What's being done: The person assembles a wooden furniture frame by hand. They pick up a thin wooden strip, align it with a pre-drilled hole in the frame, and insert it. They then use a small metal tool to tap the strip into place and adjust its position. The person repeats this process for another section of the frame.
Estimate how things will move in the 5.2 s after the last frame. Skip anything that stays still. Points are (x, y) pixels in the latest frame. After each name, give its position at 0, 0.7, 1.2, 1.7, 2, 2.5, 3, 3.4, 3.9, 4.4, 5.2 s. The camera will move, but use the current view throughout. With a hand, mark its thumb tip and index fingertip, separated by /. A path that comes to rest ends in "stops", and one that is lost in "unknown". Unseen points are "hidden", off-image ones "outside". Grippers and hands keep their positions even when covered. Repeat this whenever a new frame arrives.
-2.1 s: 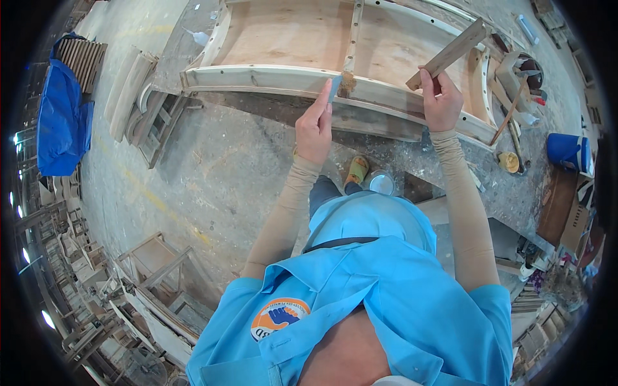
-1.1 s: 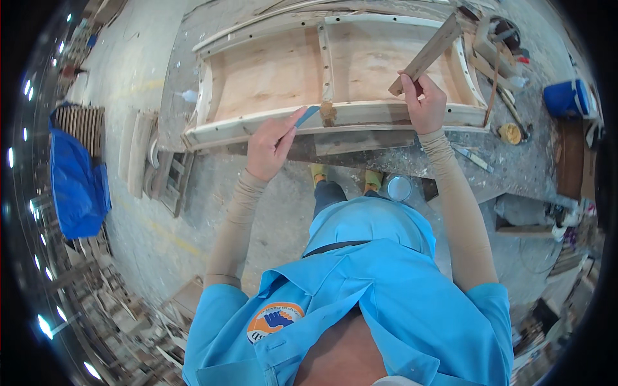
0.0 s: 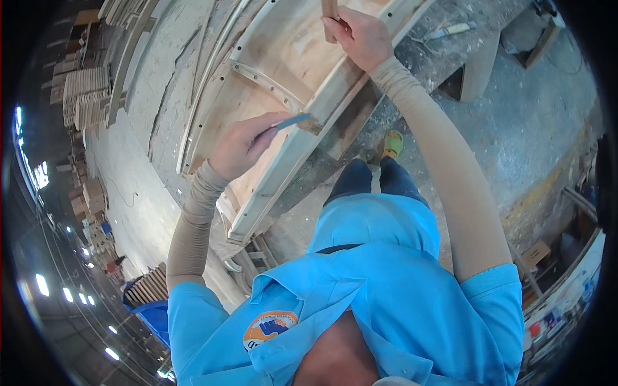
small blue metal scraper: (292, 121) (301, 116) (305, 118) (305, 122) (304, 122) (297, 122) (304, 124) stops
flat wooden strip: (329, 14) (345, 21) (342, 26) (342, 27) (341, 30) (341, 31) (341, 34) (342, 31) (342, 33) (341, 33) (344, 28)
left hand: (274, 130)/(291, 111) (279, 118)/(305, 108) (279, 127)/(307, 113) (279, 134)/(305, 117) (283, 139)/(303, 118) (280, 139)/(295, 118) (284, 146)/(302, 119) (284, 139)/(299, 118) (280, 142)/(298, 119) (285, 143)/(301, 120) (282, 149)/(300, 121)
right hand: (326, 22)/(338, 24) (346, 12)/(353, 20) (345, 11)/(353, 20) (345, 11)/(356, 21) (345, 12)/(355, 21) (345, 11)/(354, 18) (346, 12)/(354, 20) (346, 12)/(353, 19) (347, 11)/(355, 20) (346, 13)/(353, 21) (347, 12)/(358, 20)

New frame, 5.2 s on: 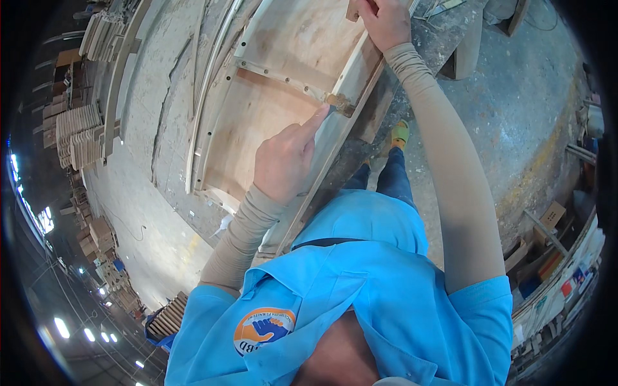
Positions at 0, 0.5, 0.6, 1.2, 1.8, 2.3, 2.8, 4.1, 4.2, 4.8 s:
left hand: (309, 142)/(327, 106) (312, 134)/(323, 105) (307, 131)/(317, 101) (312, 140)/(325, 107) (318, 142)/(330, 108) (320, 135)/(326, 107) (316, 141)/(329, 110) stops

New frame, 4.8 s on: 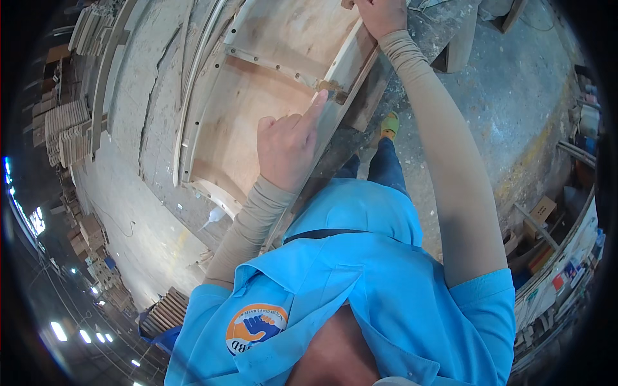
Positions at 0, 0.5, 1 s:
small blue metal scraper: hidden (307, 100) (323, 119)
flat wooden strip: (348, 4) outside outside
left hand: (307, 127)/(326, 93) (298, 126)/(303, 96) (330, 140)/(316, 113)

